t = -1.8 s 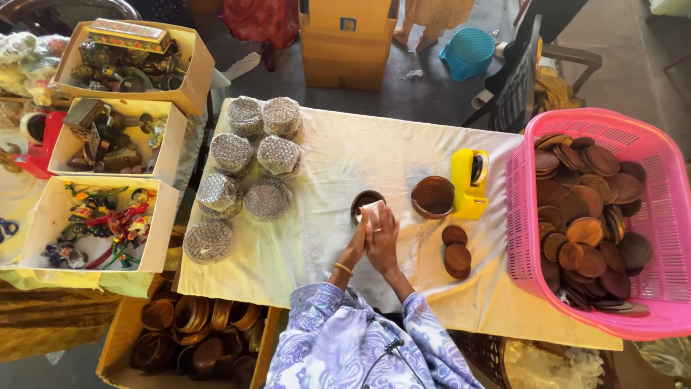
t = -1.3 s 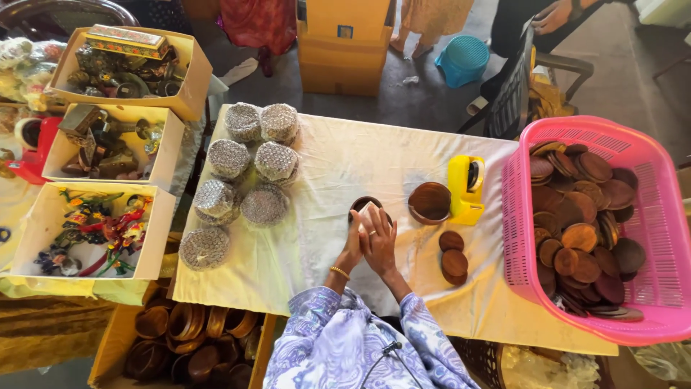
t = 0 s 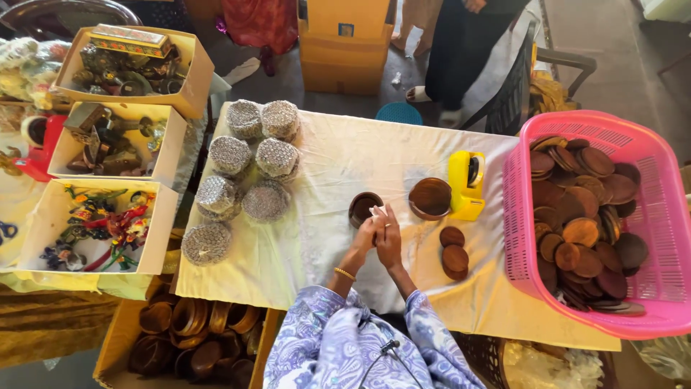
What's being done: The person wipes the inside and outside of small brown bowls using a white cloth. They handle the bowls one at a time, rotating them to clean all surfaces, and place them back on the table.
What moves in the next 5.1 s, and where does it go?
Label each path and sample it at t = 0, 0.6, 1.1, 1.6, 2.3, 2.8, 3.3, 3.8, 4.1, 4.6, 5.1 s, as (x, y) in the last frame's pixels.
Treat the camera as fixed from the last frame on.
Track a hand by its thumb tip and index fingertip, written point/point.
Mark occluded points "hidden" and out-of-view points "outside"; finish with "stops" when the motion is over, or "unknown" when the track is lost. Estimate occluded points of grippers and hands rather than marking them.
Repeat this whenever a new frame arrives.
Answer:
white cloth: (378, 213) (375, 226) (363, 214) (361, 212) (376, 213) (368, 219) (386, 229) (376, 222) (374, 227) (371, 229) (380, 218)
small brown wooden dish: (377, 229) (371, 239) hidden hidden (372, 218) (378, 218) (385, 217) (378, 243) (375, 226) (379, 247) (374, 221)
left hand: (381, 217)/(384, 221) (379, 220)/(380, 234) (363, 212)/(370, 212) (359, 211)/(369, 210) (352, 202)/(382, 213) (370, 211)/(370, 237) (365, 215)/(375, 215) (371, 230)/(375, 238) (362, 213)/(372, 217) (375, 236)/(379, 228) (364, 214)/(374, 214)
right hand: (380, 221)/(376, 206) (365, 233)/(366, 219) (360, 231)/(359, 211) (357, 232)/(355, 210) (379, 215)/(383, 202) (367, 227)/(368, 213) (384, 226)/(398, 213) (379, 218)/(368, 218) (374, 223)/(381, 204) (375, 226)/(365, 231) (380, 218)/(382, 204)

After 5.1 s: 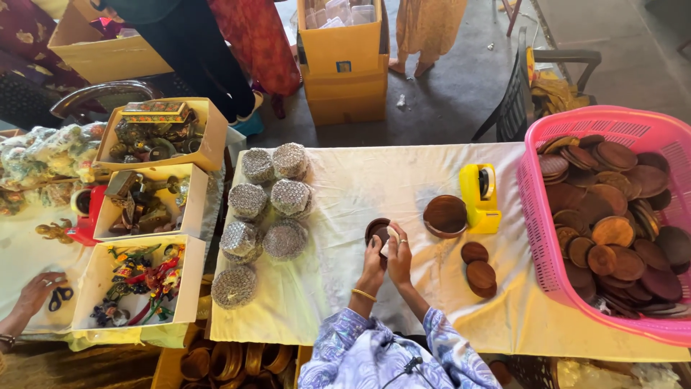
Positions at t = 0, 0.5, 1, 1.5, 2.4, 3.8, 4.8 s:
white cloth: (393, 236) (387, 265) (427, 274) (461, 262) (444, 242) (378, 249) (374, 241)
small brown wooden dish: (480, 274) (480, 274) (480, 274) (480, 274) (445, 283) (379, 259) (376, 251)
left hand: (379, 234)/(389, 232) (381, 240)/(379, 233) (383, 244)/(388, 235) (370, 245)/(376, 237) (375, 249)/(376, 241) (359, 245)/(389, 235) (354, 238)/(389, 228)
right hand: (393, 236)/(393, 222) (383, 257)/(376, 258) (432, 267)/(421, 263) (463, 261)/(462, 258) (443, 250)/(446, 230) (381, 264)/(381, 243) (379, 263)/(368, 245)

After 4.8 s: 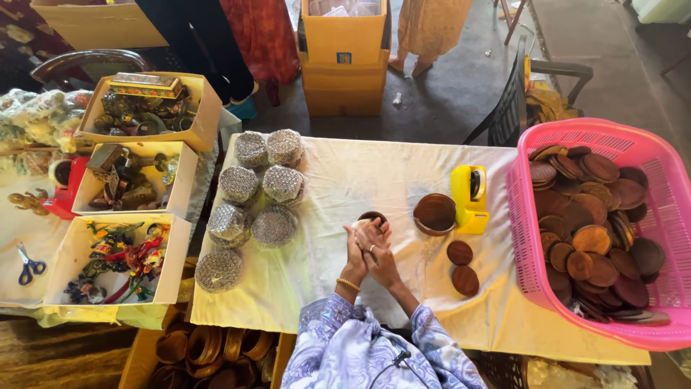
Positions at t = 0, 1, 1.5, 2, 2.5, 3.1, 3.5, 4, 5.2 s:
white cloth: (363, 228) (377, 228) (390, 226) (384, 242) (394, 228) (389, 239) (391, 231) (390, 238) (382, 234)
small brown wooden dish: (365, 238) (376, 245) (376, 227) (391, 254) (382, 228) (393, 249) (380, 232) (381, 237) (391, 248)
left hand: (343, 225)/(378, 217) (374, 233)/(378, 232) (365, 220)/(371, 221) (383, 251)/(377, 257) (377, 229)/(384, 231) (384, 242)/(386, 253) (375, 231)/(383, 236) (381, 234)/(387, 251) (386, 240)/(384, 251)
right hand: (366, 250)/(357, 232) (384, 236)/(381, 225) (385, 240)/(388, 223) (390, 234)/(380, 244) (380, 237)/(397, 218) (405, 225)/(385, 237) (390, 236)/(389, 219) (393, 236)/(388, 227) (411, 223)/(384, 234)

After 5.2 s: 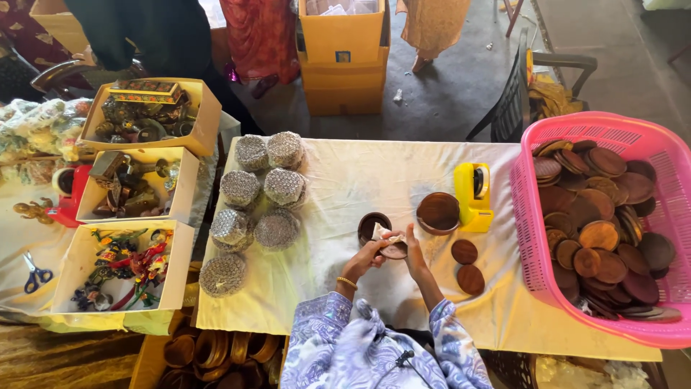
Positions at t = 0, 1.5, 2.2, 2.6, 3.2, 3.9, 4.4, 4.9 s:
white cloth: (383, 234) (387, 228) (386, 236) (387, 240) (384, 239) (389, 234) (390, 222) (377, 223)
small brown wooden dish: (393, 249) (383, 233) (380, 234) (388, 251) (379, 233) (383, 248) (384, 241) (377, 237)
left hand: (388, 240)/(386, 252) (378, 226)/(387, 241) (367, 224)/(379, 236) (382, 237)/(379, 254) (373, 227)/(376, 245) (382, 236)/(383, 251) (378, 228)/(392, 230) (369, 223)/(383, 220)
right hand: (412, 223)/(386, 234) (393, 231)/(391, 219) (388, 234)/(383, 227) (400, 240)/(390, 242) (390, 232)/(377, 234) (390, 234)/(386, 228) (394, 231)/(393, 216) (374, 244)/(373, 230)

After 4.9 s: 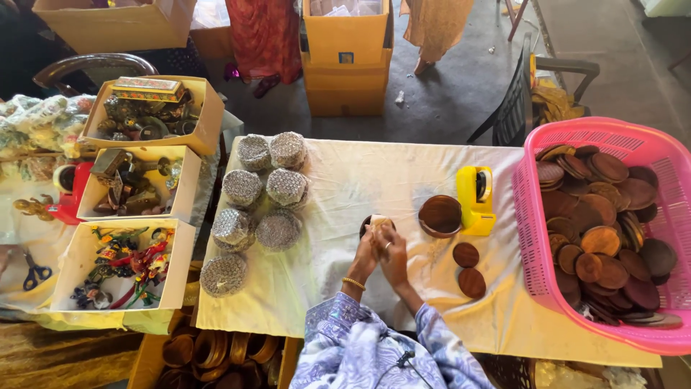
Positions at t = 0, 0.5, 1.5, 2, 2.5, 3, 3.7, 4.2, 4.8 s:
white cloth: (380, 224) (388, 229) (398, 229) (382, 240) (384, 233) (386, 225) (380, 237) (377, 235) (377, 241)
small brown wooden dish: (379, 238) (380, 241) (388, 249) (380, 233) hidden hidden hidden (371, 244) (377, 252)
left hand: (371, 224)/(385, 221) (371, 224)/(388, 228) (398, 249)/(396, 239) (378, 227)/(379, 215) (396, 234)/(398, 223) (379, 230)/(396, 224) (366, 227)/(393, 227) (358, 225)/(380, 229) (363, 223)/(382, 237)
right hand: (377, 244)/(375, 230) (391, 237)/(385, 221) (401, 223)/(400, 222) (387, 244)/(381, 230) (403, 235)/(401, 219) (388, 238)/(381, 221) (374, 243)/(373, 230) (384, 236)/(382, 222) (379, 235)/(374, 230)

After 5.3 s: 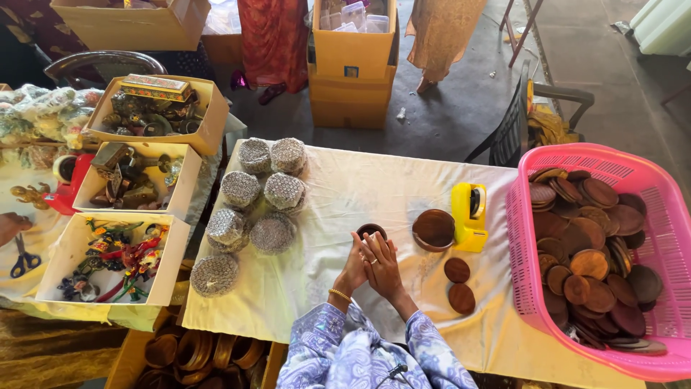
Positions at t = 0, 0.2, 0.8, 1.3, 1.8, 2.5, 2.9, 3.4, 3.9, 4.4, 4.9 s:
white cloth: (369, 249) (375, 252) (390, 262) (403, 276) (400, 276) (428, 257) (428, 253) (367, 240) (377, 239) (371, 237) (362, 249)
small brown wooden dish: (378, 267) (379, 269) (385, 277) (373, 235) (367, 231) (370, 233) (370, 233) (370, 233) hidden hidden hidden
small brown wooden dish: (457, 270) (457, 270) (457, 270) (457, 270) (457, 270) (443, 266) (434, 277) (366, 249) stops
left hand: (349, 231)/(387, 237) (366, 238)/(386, 249) (390, 259)/(388, 268) (372, 245)/(378, 237) (371, 247)/(375, 238) (371, 244)/(374, 239) (370, 244)/(374, 236) (344, 235)/(366, 221) (354, 233)/(388, 229) (357, 234)/(386, 228) (350, 230)/(380, 226)
right hand: (366, 259)/(361, 240) (364, 257)/(363, 243) (393, 241)/(388, 250) (401, 259)/(398, 269) (397, 261)/(396, 272) (419, 266)/(437, 252) (423, 255)/(430, 242) (364, 259)/(366, 234) (377, 245)/(371, 229) (376, 244)/(374, 225) (366, 253)/(365, 231)

